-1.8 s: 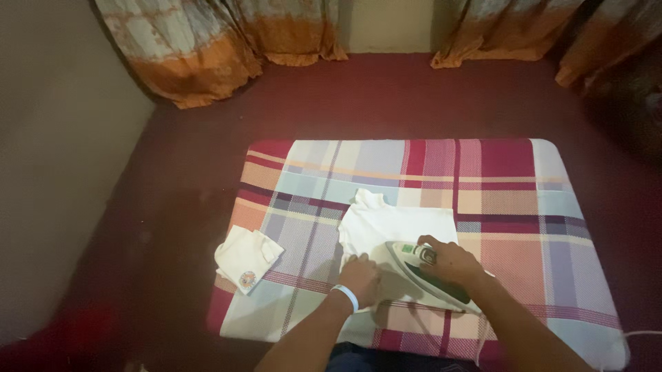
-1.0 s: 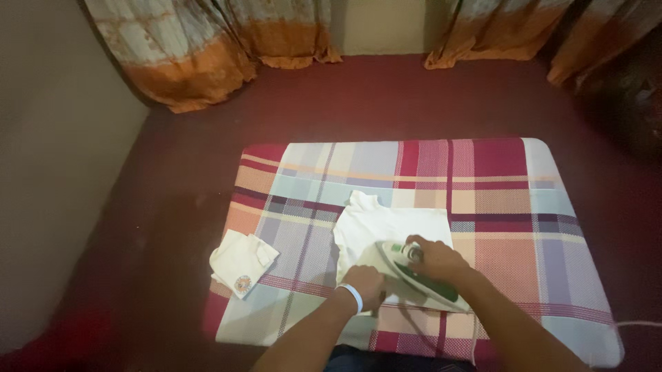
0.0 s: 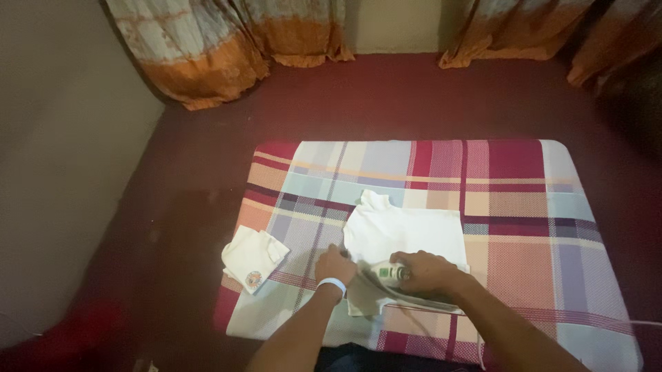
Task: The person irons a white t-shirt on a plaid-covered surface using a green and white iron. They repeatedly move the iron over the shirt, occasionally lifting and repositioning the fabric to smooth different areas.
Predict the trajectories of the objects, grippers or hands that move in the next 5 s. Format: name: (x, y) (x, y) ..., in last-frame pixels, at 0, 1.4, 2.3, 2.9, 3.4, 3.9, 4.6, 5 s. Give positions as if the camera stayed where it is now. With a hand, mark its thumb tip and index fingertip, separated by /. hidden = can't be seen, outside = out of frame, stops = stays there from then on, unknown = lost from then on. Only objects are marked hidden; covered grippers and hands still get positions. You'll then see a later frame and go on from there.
green and white iron: (410, 284) (391, 259) (395, 240) (402, 251) (412, 260) (419, 254) (430, 270) (437, 244)
left hand: (349, 261)/(341, 256) (345, 264)/(333, 258) (359, 274)/(355, 245) (359, 253)/(358, 229) (369, 259)/(364, 237) (382, 266)/(375, 239) (382, 270)/(382, 241) (381, 274)/(384, 238)
right hand: (394, 288)/(392, 266) (374, 247)/(379, 233) (383, 223)/(387, 209) (388, 238)/(389, 217) (399, 245)/(409, 230) (408, 232)/(421, 218) (418, 251)/(431, 235) (431, 220)/(447, 209)

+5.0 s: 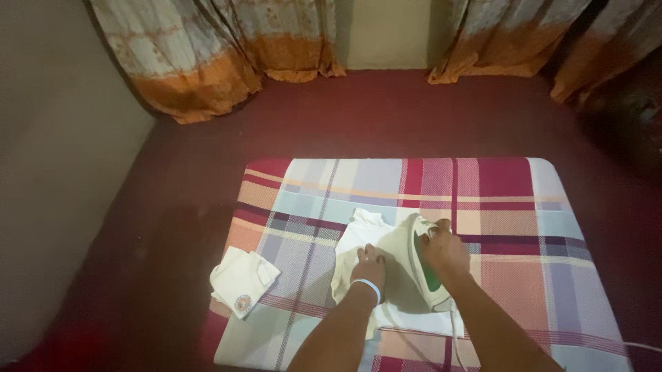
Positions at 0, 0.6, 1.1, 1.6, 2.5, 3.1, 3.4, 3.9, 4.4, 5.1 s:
green and white iron: (430, 260) (428, 287) (440, 298) (422, 307) (437, 324) (437, 286) (442, 304) (443, 269) (451, 283) (416, 265)
left hand: (374, 292)/(377, 255) (377, 284)/(379, 254) (374, 293)/(372, 258) (377, 288)/(375, 260) (369, 285)/(377, 256) (392, 299)/(390, 268) (392, 301)/(393, 259) (389, 297)/(393, 261) (389, 286)/(391, 253) (373, 292)/(371, 249)
right hand: (423, 236)/(439, 225) (412, 271)/(423, 250) (422, 285)/(436, 292) (399, 318)/(422, 314) (407, 321)/(433, 328) (431, 264)/(435, 280) (435, 278)/(435, 295) (436, 241)/(440, 258) (440, 260)/(447, 277) (402, 243)/(413, 256)

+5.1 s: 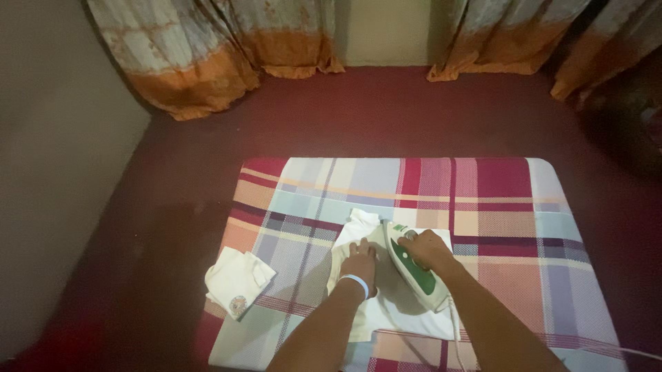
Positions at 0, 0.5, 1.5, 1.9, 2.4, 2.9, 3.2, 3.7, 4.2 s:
green and white iron: (415, 265) (417, 284) (382, 246) (390, 251) (401, 291) (385, 297) (399, 312) (412, 280) (425, 311)
left hand: (370, 292)/(369, 249) (364, 282)/(350, 241) (358, 286)/(346, 242) (357, 285)/(345, 240) (342, 269)/(344, 245) (342, 265)/(346, 247) (346, 270)/(347, 240) (376, 281)/(372, 255) (376, 286)/(375, 257)
right hand: (400, 242)/(412, 256) (401, 276)/(412, 279) (366, 229)/(382, 231) (373, 232)/(384, 242) (386, 287)/(401, 289) (367, 302)/(382, 297) (379, 304)/(396, 307) (402, 258)/(410, 274) (411, 289)/(422, 307)

